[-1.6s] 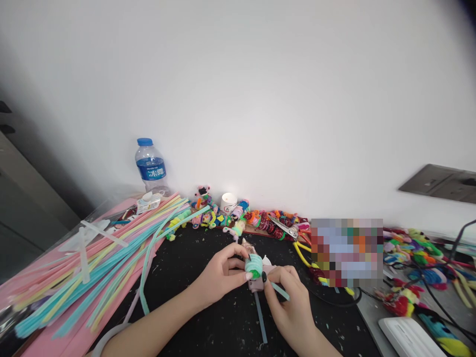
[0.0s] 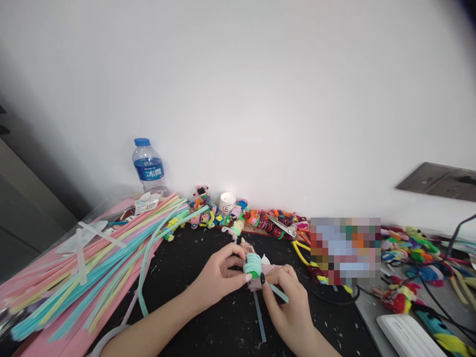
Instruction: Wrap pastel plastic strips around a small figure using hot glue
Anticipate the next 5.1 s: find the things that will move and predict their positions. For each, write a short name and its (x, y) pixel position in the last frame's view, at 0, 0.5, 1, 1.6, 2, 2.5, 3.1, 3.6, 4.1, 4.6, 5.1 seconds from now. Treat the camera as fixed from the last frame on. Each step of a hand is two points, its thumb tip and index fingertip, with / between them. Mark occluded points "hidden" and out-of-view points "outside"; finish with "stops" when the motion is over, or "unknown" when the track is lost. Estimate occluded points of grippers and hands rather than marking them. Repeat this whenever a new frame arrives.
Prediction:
left hand: (251, 278)/(246, 263) (250, 274)/(246, 263) (249, 273)/(244, 263) (249, 268)/(242, 262) (250, 273)/(240, 267) (249, 272)/(242, 263) (249, 274)/(244, 260) (251, 277)/(251, 250) (249, 277)/(256, 258) (247, 276)/(252, 262) (245, 271)/(248, 258)
right hand: (268, 281)/(269, 294) (268, 281)/(269, 295) (268, 281)/(267, 292) (268, 282)/(266, 293) (267, 282)/(265, 294) (268, 281)/(265, 293) (270, 280)/(265, 290) (270, 278)/(266, 288) (269, 278)/(266, 287) (268, 278)/(264, 287) (270, 277)/(263, 284)

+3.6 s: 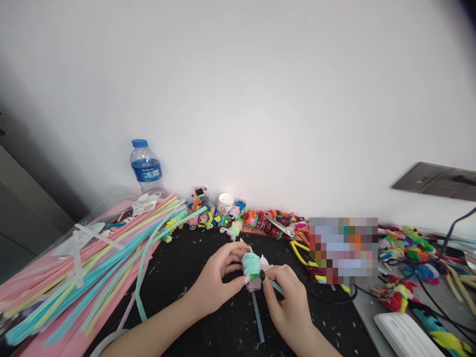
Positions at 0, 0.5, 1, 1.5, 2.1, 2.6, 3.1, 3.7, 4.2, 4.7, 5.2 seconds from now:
left hand: (249, 277)/(249, 250) (247, 278)/(254, 258) (245, 277)/(250, 262) (243, 271)/(246, 258) (244, 268)/(246, 256) (247, 272)/(245, 260) (245, 265)/(243, 255) (248, 272)/(243, 260) (246, 270)/(249, 254) (247, 270)/(248, 257) (248, 270)/(246, 259)
right hand: (268, 278)/(264, 288) (268, 278)/(264, 287) (266, 278)/(262, 288) (268, 277)/(262, 284) (264, 279)/(256, 284) (264, 281)/(256, 286) (265, 279)/(256, 281) (266, 280)/(255, 282) (266, 280)/(254, 279) (266, 280)/(255, 281) (267, 277)/(256, 275)

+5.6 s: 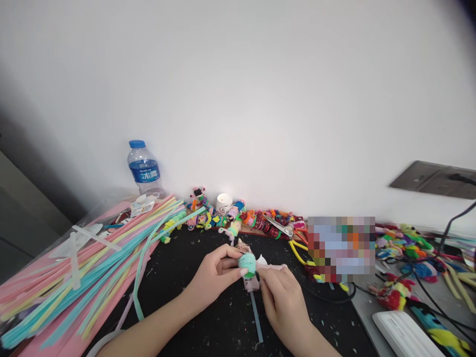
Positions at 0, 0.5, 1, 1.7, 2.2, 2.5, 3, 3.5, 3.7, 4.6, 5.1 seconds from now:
mint pipe-cleaner coil with green core: (247, 265) (246, 263) (247, 266) (246, 263) (247, 264) (249, 264) (250, 265) (247, 269) (245, 270) (247, 268) (236, 254)
left hand: (246, 272)/(241, 261) (244, 269)/(239, 255) (246, 267)/(239, 259) (244, 263)/(236, 258) (246, 265)/(238, 259) (246, 268)/(242, 261) (244, 266)/(242, 262) (247, 276)/(236, 269) (245, 275)/(237, 265) (248, 277)/(245, 264) (238, 255)/(231, 251)
right hand: (265, 278)/(254, 277) (264, 276)/(254, 275) (265, 279)/(261, 293) (264, 279)/(256, 288) (263, 281)/(257, 291) (264, 280)/(259, 293) (264, 280)/(257, 290) (262, 284)/(259, 301) (262, 285)/(261, 303) (262, 280)/(256, 291) (267, 275)/(258, 264)

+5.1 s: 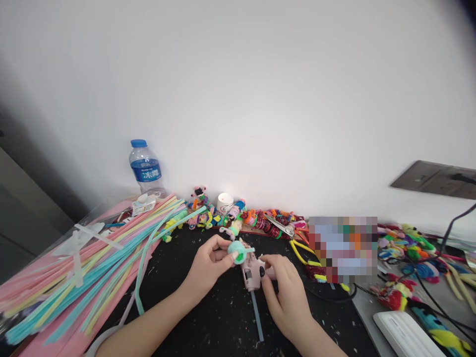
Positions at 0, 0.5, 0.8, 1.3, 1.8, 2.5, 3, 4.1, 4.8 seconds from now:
mint pipe-cleaner coil with green core: (237, 253) (227, 235) (227, 235) (232, 242) stops
pink hot glue gun: (252, 270) (252, 266) (268, 260) (269, 265) (268, 265) stops
left hand: (238, 253)/(232, 250) (223, 234)/(223, 227) (224, 234)/(224, 229) (230, 242)/(231, 235) stops
right hand: (268, 274)/(259, 263) (271, 278)/(257, 255) (267, 265)/(262, 259) (265, 271)/(264, 272) (265, 271)/(265, 275) (263, 274)/(263, 276) (262, 274)/(262, 276) (262, 273)/(264, 277) (261, 273)/(267, 281)

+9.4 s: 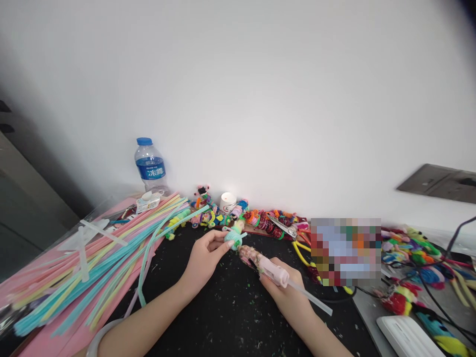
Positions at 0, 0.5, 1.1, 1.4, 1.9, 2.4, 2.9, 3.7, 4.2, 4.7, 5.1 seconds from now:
mint pipe-cleaner coil with green core: (234, 239) (234, 241) (234, 241) (234, 243) (233, 239) (235, 242) (250, 261) (250, 265) (252, 267) (249, 261) (251, 261)
pink hot glue gun: (266, 267) (267, 266) (267, 265) (269, 264) (268, 268) (257, 261) stops
left hand: (235, 242)/(233, 237) (234, 243)/(234, 238) (234, 242)/(234, 238) (235, 245)/(234, 240) (232, 240)/(232, 236) (235, 245)/(234, 238) (244, 267)/(249, 256) (249, 270)/(253, 260) (250, 269)/(254, 263) (247, 265)/(250, 258) (249, 269)/(250, 260)
right hand: (263, 273)/(269, 281) (263, 272)/(269, 282) (263, 272)/(268, 280) (264, 270)/(268, 277) (265, 273)/(266, 274) (272, 272)/(265, 249) (268, 275)/(261, 269) (268, 278)/(265, 290) (266, 281)/(262, 293) (266, 279)/(261, 283) (267, 277)/(261, 282)

